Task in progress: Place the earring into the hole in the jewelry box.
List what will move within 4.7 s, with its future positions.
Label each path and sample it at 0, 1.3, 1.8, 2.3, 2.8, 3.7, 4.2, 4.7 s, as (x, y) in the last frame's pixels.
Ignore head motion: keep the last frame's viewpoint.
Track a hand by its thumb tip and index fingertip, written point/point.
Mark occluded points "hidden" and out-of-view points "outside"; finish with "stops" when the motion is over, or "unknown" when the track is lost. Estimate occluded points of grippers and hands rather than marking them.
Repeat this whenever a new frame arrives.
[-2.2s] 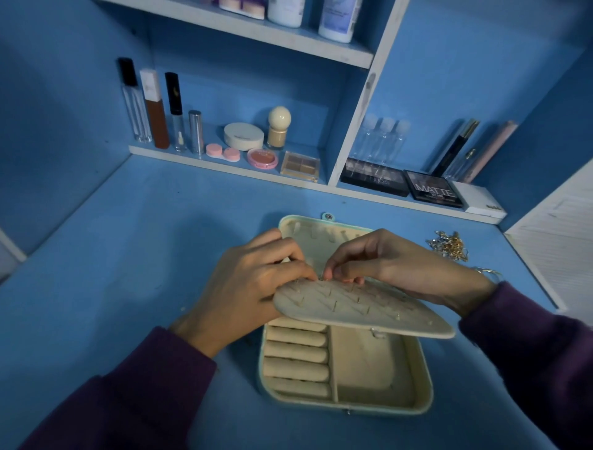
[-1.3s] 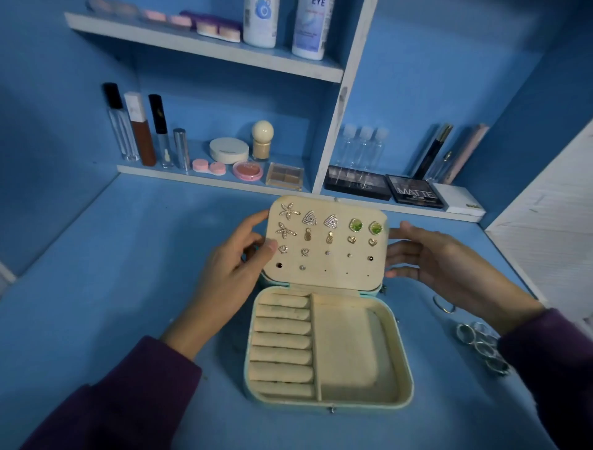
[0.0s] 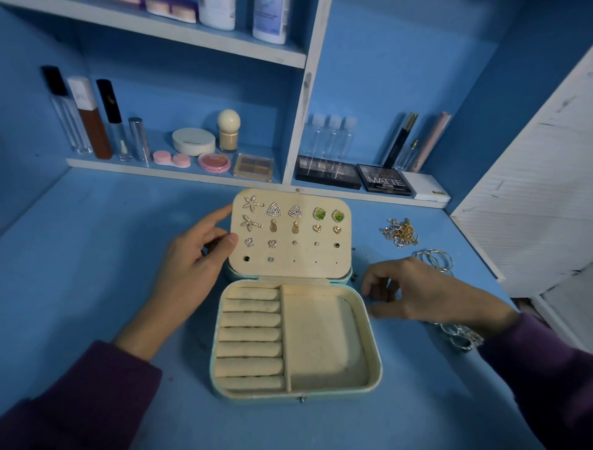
small clear stud earring: (366, 304) (298, 264) (295, 260) stops
right hand: (361, 312)/(363, 299) (302, 267)/(302, 267) (296, 261)/(298, 262) (340, 231)/(330, 231) (364, 239)/(353, 236) (358, 244)/(355, 247) (367, 243)/(356, 243) (362, 245)/(354, 245)

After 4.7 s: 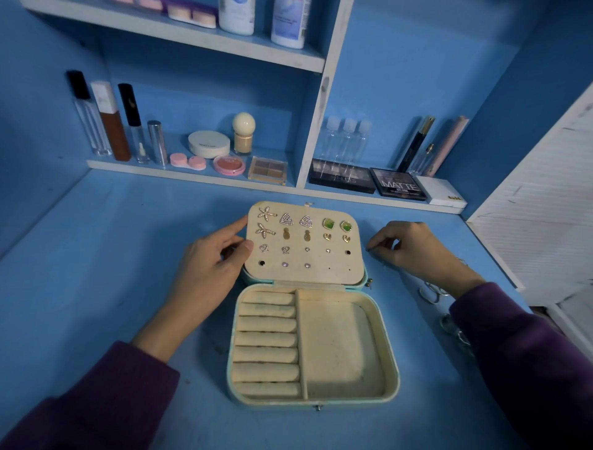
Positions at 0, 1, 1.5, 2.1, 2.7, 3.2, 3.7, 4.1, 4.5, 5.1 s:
cream earring holder panel: (305, 243) (305, 243) (308, 238) (309, 237) (313, 240) (334, 281) (324, 304) stops
tiny earring back: (368, 249) (368, 248) hidden hidden hidden hidden (317, 274) (316, 275) (314, 277) (313, 279)
left hand: (250, 241)/(255, 207) (251, 240)/(257, 206) (260, 239)/(261, 210) (298, 284)/(331, 275) (289, 264)/(331, 277) (238, 258)/(324, 290) (262, 264)/(310, 272) stops
right hand: (376, 250)/(368, 251) (371, 249)/(370, 250) (347, 207)/(346, 209) (344, 212)/(343, 215) (355, 217)/(354, 220) (383, 222)/(380, 223) (316, 270)/(312, 274) (315, 274)/(311, 278) (315, 275)/(310, 277) (311, 282)/(309, 283)

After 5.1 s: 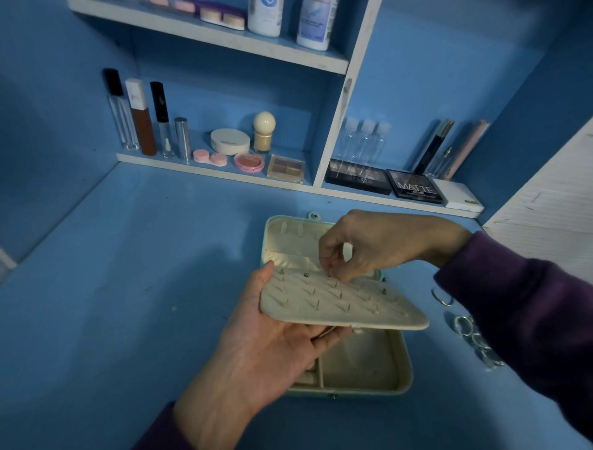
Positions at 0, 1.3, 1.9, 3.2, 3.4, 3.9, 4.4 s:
cream earring holder panel: (341, 300) (342, 297) (341, 298) (328, 237) (325, 236) stops
small dark stud earring: hidden hidden hidden hidden hidden (381, 278) (387, 263)
left hand: (280, 257)/(327, 270) (279, 257)/(327, 267) (279, 258)/(327, 268) (271, 224)/(282, 208) (270, 226)/(278, 205) stops
right hand: (328, 277)/(326, 277) (338, 275)/(327, 272) (330, 278)/(322, 277) (391, 213)/(365, 236) (396, 228)/(380, 235) (390, 284)/(380, 276) (389, 265)/(391, 264)

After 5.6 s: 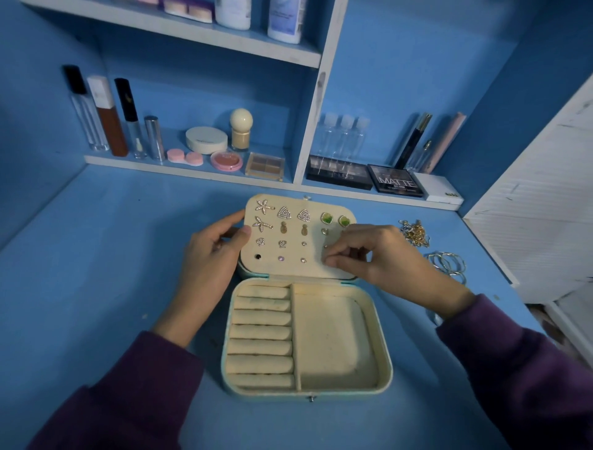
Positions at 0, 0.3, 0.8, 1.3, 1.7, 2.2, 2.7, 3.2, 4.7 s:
left hand: (247, 226)/(254, 203) (247, 225)/(252, 201) (248, 225)/(254, 203) (248, 226)/(253, 202) (247, 225)/(253, 203) (248, 224)/(255, 203) (248, 225)/(255, 204) (248, 225)/(255, 203) (297, 266)/(342, 274)
right hand: (329, 260)/(326, 259) (384, 268)/(372, 268) (402, 267)/(389, 256) (384, 264)/(388, 263) (382, 262)/(384, 263) (383, 263)/(382, 264) (389, 262)/(384, 262) (383, 256)/(381, 257) (366, 213)/(367, 218)

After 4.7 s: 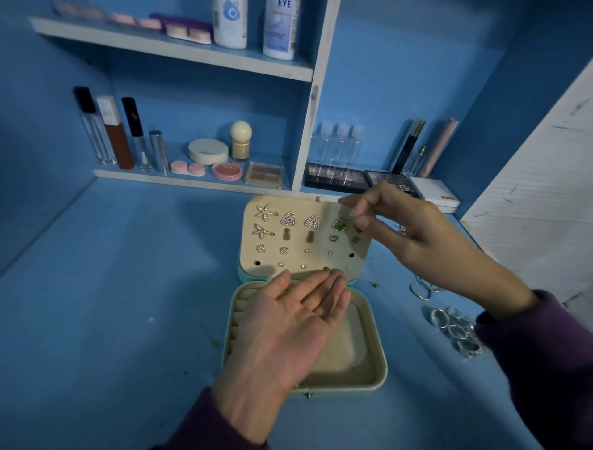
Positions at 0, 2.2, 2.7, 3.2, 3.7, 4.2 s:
cream earring holder panel: (304, 240) hidden hidden (314, 292) (313, 297) (313, 298)
right hand: (356, 217)/(357, 222) (331, 272)/(327, 275) (329, 275)/(323, 280) (332, 274)/(323, 278) (331, 280)/(322, 282) (328, 280)/(324, 285)

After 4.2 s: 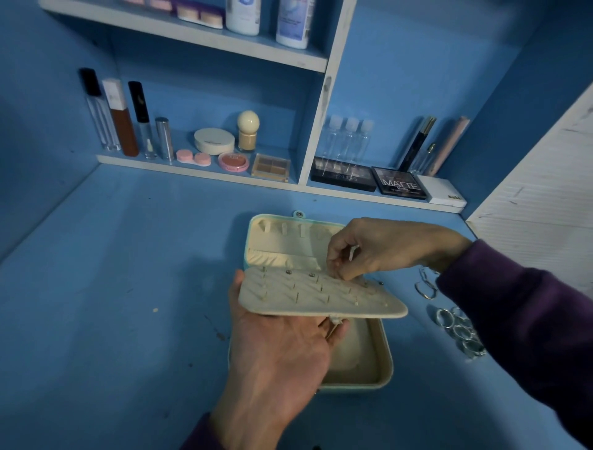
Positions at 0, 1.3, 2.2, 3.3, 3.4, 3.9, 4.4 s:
cream earring holder panel: (321, 293) (310, 234) stops
small dark stud earring: hidden (381, 282) (380, 282) (352, 265) stops
left hand: (258, 264)/(319, 251) (255, 225)/(258, 200) (250, 229)/(258, 203) (252, 228)/(259, 200) (251, 228)/(259, 199) (252, 228)/(259, 197) (251, 228)/(257, 194)
right hand: (335, 276)/(331, 281) (361, 249)/(352, 225) (382, 284)/(379, 282) (357, 269)/(356, 269) (357, 271)/(355, 271) (352, 265)/(352, 265) (360, 232)/(355, 222)

